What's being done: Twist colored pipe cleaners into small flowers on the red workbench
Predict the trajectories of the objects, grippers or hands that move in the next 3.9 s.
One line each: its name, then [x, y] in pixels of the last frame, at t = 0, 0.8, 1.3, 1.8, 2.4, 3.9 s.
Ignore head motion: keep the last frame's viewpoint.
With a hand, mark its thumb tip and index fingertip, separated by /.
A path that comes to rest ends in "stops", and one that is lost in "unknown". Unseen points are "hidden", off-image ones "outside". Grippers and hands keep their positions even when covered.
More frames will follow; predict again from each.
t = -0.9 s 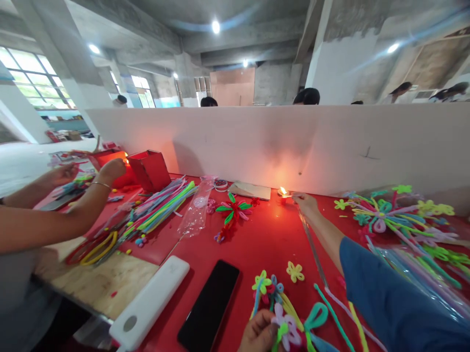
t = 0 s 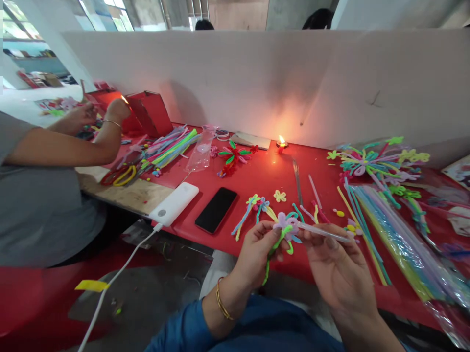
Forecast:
lilac flower with green stem: [285, 229] [300, 238] [305, 241] [308, 245] [306, 247] [296, 239]
translucent glue stick: [325, 233] [340, 240] [341, 243] [346, 241] [343, 247] hidden
left hand: [281, 226]/[279, 232] [297, 242]/[293, 251] [302, 244]/[297, 254] [300, 250]/[298, 258] [298, 253]/[298, 260] [295, 237]/[290, 242]
right hand: [329, 238]/[327, 228] [338, 243]/[338, 236] [335, 244]/[333, 240] [336, 241]/[333, 238] [332, 248]/[327, 246] [302, 235]/[297, 243]

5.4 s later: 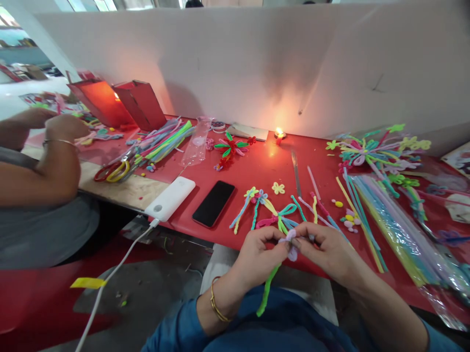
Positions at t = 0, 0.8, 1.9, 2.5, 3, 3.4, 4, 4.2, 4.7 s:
lilac flower with green stem: [288, 246] [285, 237] [279, 208] [264, 199] [260, 204] stops
translucent glue stick: hidden hidden hidden [356, 241] [361, 241] [366, 228] hidden hidden hidden
twisted yellow pipe cleaner: [315, 210] [315, 210] [315, 210] [315, 210] [315, 210] [315, 210] [315, 210] [315, 210] [329, 214]
left hand: [293, 244]/[291, 251] [291, 227]/[290, 239] [262, 236]/[260, 251] [253, 222]/[252, 230] [256, 226]/[250, 214] [251, 234]/[248, 220] [278, 249]/[280, 241] [293, 250]/[294, 248] [290, 246]/[292, 249]

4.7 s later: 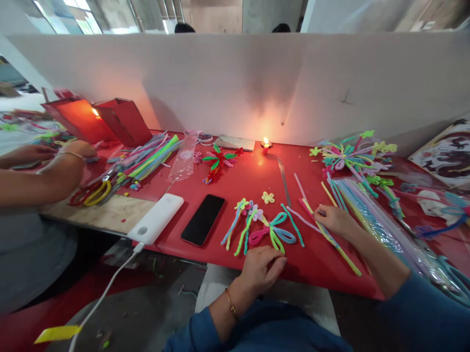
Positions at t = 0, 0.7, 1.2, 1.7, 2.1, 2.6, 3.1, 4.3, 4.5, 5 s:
twisted yellow pipe cleaner: [317, 222] [339, 207] [308, 228] stops
twisted lilac pipe cleaner: [306, 222] [306, 222] [306, 222] [306, 222] [312, 226] [314, 204] [280, 247] [332, 271] [318, 279] [306, 287]
left hand: [284, 258]/[286, 261] [282, 255]/[285, 260] [283, 255]/[285, 260] [282, 256]/[285, 260] [283, 257]/[284, 261] [281, 255]/[284, 260] [274, 238]/[280, 241] [306, 284]/[311, 295] [307, 284]/[313, 293] [305, 287]/[304, 310]
right hand: [316, 214]/[317, 221] [337, 207]/[338, 212] [316, 212]/[314, 219] [301, 208]/[298, 211] [297, 211]/[299, 216] [312, 193]/[312, 197] [278, 232]/[279, 235] [355, 267]/[354, 273] [327, 275]/[323, 287] [311, 284]/[311, 298]

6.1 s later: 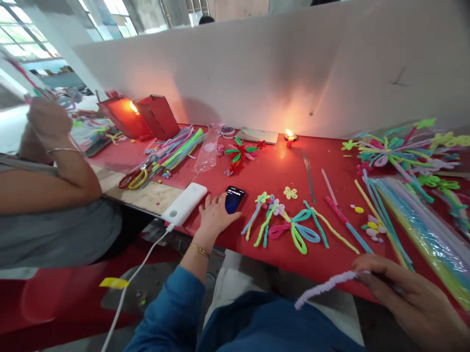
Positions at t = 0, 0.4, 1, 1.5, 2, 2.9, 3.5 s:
twisted lilac pipe cleaner: [327, 286] [339, 287] [338, 283] [318, 261] [323, 242] [352, 278] [332, 275]
left hand: [238, 212]/[225, 192] [237, 209]/[227, 191] [236, 208]/[221, 189] [296, 238]/[294, 222] [322, 246]/[323, 256] [318, 278]/[313, 295] [335, 275]/[328, 290]
right hand: [358, 273]/[353, 277] [371, 274]/[364, 277] [371, 275]/[363, 273] [343, 249]/[338, 253] [329, 240]/[323, 239] [394, 267]/[391, 278] [339, 272]/[337, 282]

